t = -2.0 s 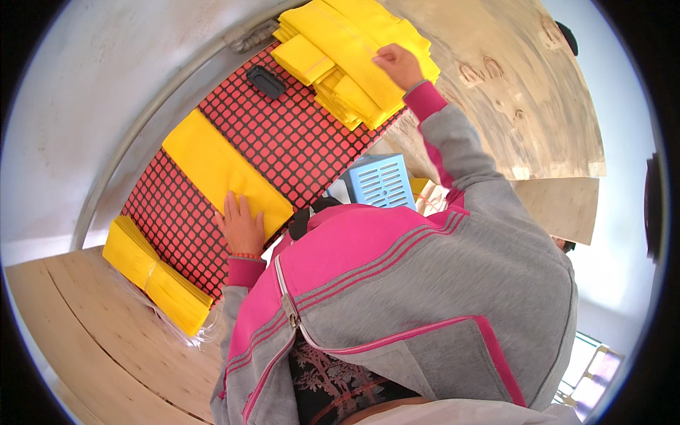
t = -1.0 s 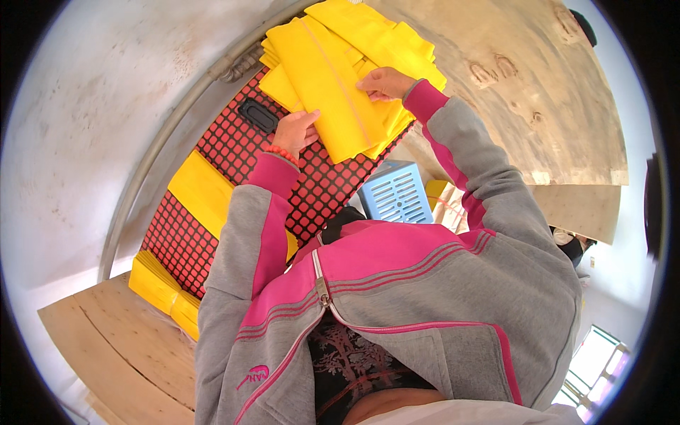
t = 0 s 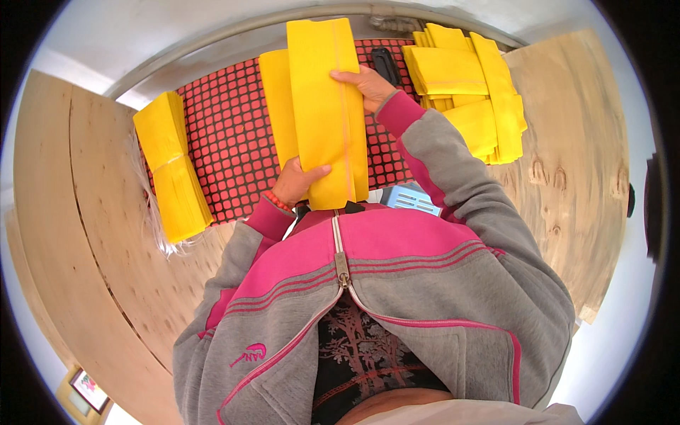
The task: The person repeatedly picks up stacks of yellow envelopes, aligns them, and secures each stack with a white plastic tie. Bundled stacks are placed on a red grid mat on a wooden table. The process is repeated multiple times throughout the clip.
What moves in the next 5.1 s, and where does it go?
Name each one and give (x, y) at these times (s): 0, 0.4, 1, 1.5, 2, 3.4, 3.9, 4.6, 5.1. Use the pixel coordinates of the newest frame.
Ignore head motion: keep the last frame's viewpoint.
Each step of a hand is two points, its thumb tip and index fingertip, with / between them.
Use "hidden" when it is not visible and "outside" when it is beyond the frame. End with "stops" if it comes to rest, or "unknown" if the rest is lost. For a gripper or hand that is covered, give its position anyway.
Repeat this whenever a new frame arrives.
stack of yellow envelopes: (327, 109) (304, 123) (305, 122) (307, 130) (307, 132) (314, 123) (300, 118) (303, 111) (303, 111)
left hand: (329, 166)/(332, 155) (306, 170)/(309, 162) (300, 179)/(308, 174) (302, 199)/(312, 196) (306, 197)/(318, 200) (289, 190)/(286, 181) (307, 193)/(298, 172) (298, 182)/(292, 163) (310, 181)/(312, 157)
right hand: (334, 72)/(326, 69) (302, 84)/(298, 83) (306, 82)/(305, 81) (311, 81)/(309, 80) (312, 82)/(307, 82) (308, 82)/(307, 79) (303, 84)/(304, 82) (344, 99)/(353, 91) (505, 110)/(513, 111)

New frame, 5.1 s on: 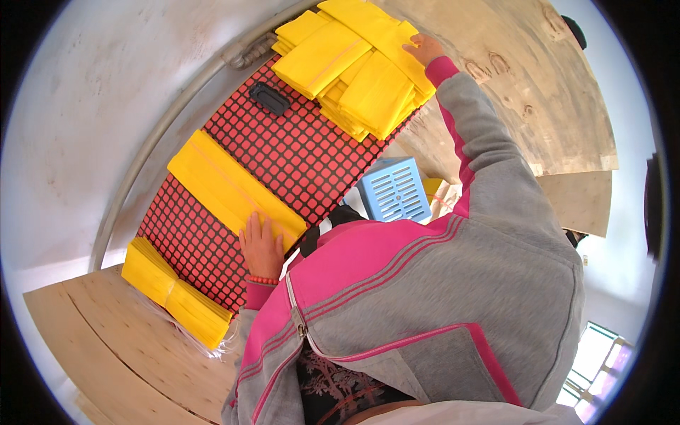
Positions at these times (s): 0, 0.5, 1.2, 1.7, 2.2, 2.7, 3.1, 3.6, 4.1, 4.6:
stack of yellow envelopes: (385, 37) (384, 37) (354, 103) (310, 150) (237, 198) (239, 195) (240, 192) (252, 198) (253, 196) (251, 186)
left hand: (279, 237)/(266, 218) (278, 238)/(267, 219) (321, 147)/(338, 145) (308, 201)/(312, 189) (271, 238)/(270, 223) (265, 231)/(265, 218) (267, 235)/(271, 222) (288, 244)/(299, 230) (289, 247)/(302, 236) (284, 260)/(290, 254)
right hand: (401, 46)/(410, 39) (401, 44)/(414, 33) (372, 114)/(360, 112) (317, 117)/(308, 115) (214, 172)/(212, 168) (215, 170)/(215, 166) (218, 167)/(219, 164) (221, 161)/(222, 159) (221, 164)/(218, 163) (224, 159)/(228, 154)

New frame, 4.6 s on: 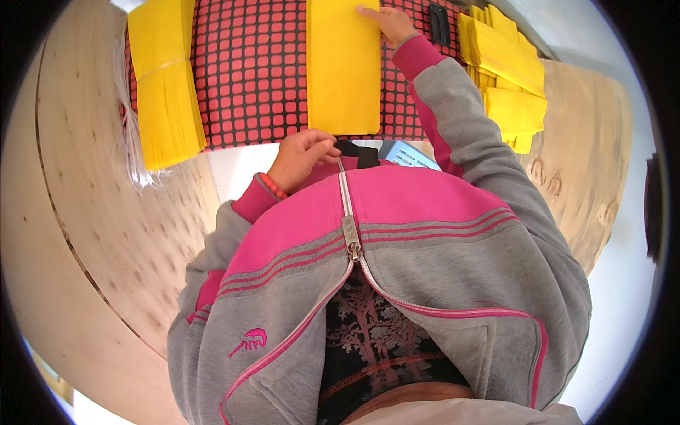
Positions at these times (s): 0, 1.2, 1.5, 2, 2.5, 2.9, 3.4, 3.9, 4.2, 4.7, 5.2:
stack of yellow envelopes: (344, 55) (325, 38) (325, 38) (325, 38) (325, 38) (325, 38) hidden hidden hidden hidden hidden
stack of yellow envelopes: (514, 110) (514, 110) (512, 112) (515, 115) (527, 111) (426, 43) (352, 45) (348, 49) (340, 64) (338, 65) (342, 59)
left hand: (328, 140)/(332, 140) (334, 103)/(341, 76) (333, 103)/(340, 76) (332, 104)/(338, 73) (440, 111)/(439, 102) (382, 116)/(386, 110) (345, 113)/(351, 108) (340, 116)/(348, 112) (335, 133)/(351, 132) (328, 133)/(348, 140) (326, 126)/(325, 116)
right hand: (361, 14)/(362, 15) (509, 128)/(505, 131) (518, 118)/(512, 123) (523, 116)/(519, 112) (523, 106)/(516, 93) (435, 32)/(422, 20) (364, 21)/(353, 17) (362, 29)/(352, 29) (365, 30)/(352, 32) (366, 41)/(359, 42) (367, 43)/(372, 46)

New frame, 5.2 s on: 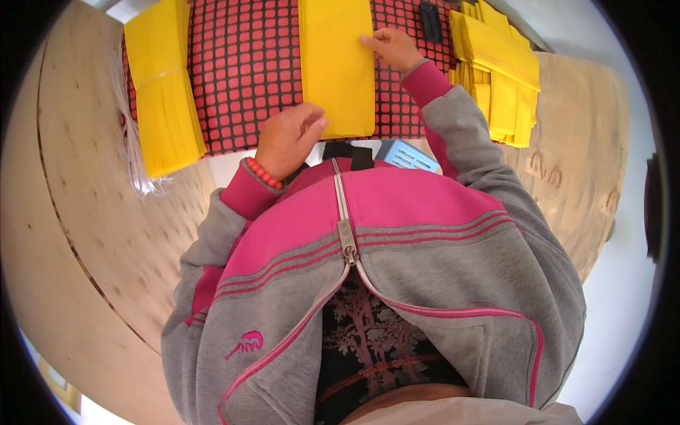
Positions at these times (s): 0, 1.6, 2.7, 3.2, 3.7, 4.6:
stack of yellow envelopes: (337, 58) (335, 36) (335, 36) (335, 36) hidden hidden
stack of yellow envelopes: (499, 54) (500, 49) (502, 54) (416, 48) (349, 51) (339, 54)
left hand: (323, 125)/(322, 115) (327, 77)/(332, 45) (446, 45)/(447, 47) (375, 98)/(379, 89) (344, 112)/(347, 101) (335, 126)/(343, 122)
right hand: (362, 41)/(367, 44) (515, 60)/(512, 61) (530, 61)/(519, 45) (448, 9)/(429, 1) outside outside

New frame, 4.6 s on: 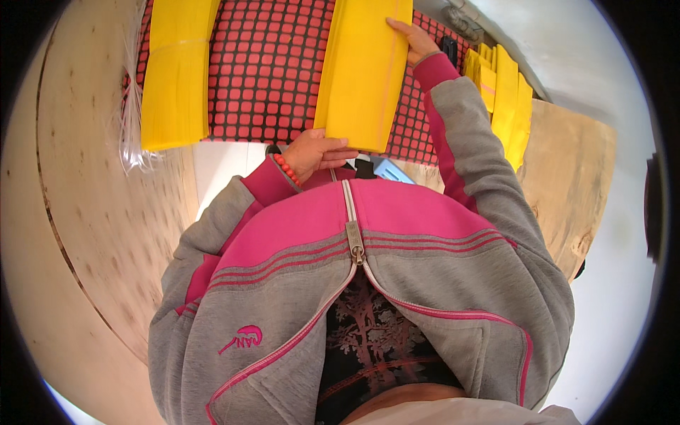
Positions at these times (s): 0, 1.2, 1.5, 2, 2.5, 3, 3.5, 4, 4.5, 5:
stack of yellow envelopes: (364, 69) (365, 59) (372, 55) (372, 55) (372, 55) (372, 55) (372, 55) hidden hidden hidden
stack of yellow envelopes: (506, 100) (506, 100) (506, 100) (506, 100) (504, 115) (486, 119) (452, 109) (380, 64) (370, 59) (368, 61)
left hand: (346, 137)/(351, 135) (362, 104)/(363, 79) (346, 101)/(354, 75) (337, 98)/(346, 72) (398, 101)/(402, 78) (453, 122)/(452, 126) (420, 121)/(421, 120) (358, 112)/(363, 108) (342, 112)/(347, 113) (339, 114)/(346, 116)
right hand: (390, 21)/(381, 18) (390, 27)/(392, 32) (429, 70)/(434, 67) (497, 141)/(502, 145) (497, 139)/(493, 142) (462, 145)/(449, 136) (470, 87)/(460, 76) (394, 27)/(383, 21) (383, 24)/(374, 20) (383, 27)/(374, 25)

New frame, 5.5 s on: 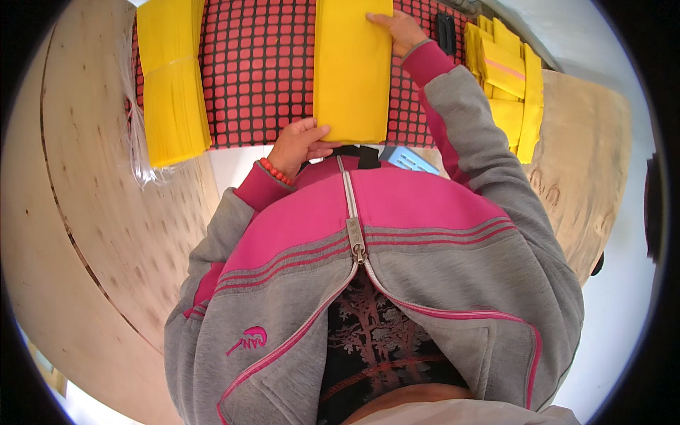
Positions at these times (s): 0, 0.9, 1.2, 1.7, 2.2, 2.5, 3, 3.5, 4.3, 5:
left hand: (326, 125)/(333, 125) (332, 134)/(344, 144) (328, 134)/(341, 145) (331, 141)/(339, 157) (356, 119)/(353, 91) (359, 119)/(353, 90) (335, 105)/(328, 83) (305, 84)/(307, 83) (318, 71)/(322, 76) (319, 55)/(324, 61)
right hand: (368, 14)/(361, 12) (370, 14)/(361, 11) (371, 15)/(363, 11) (370, 18)/(365, 13) (375, 20)/(383, 19) (368, 21)/(382, 2) (345, 36)/(358, 16) (350, 36)/(364, 16) (355, 37)/(370, 17) (355, 39)/(370, 18)

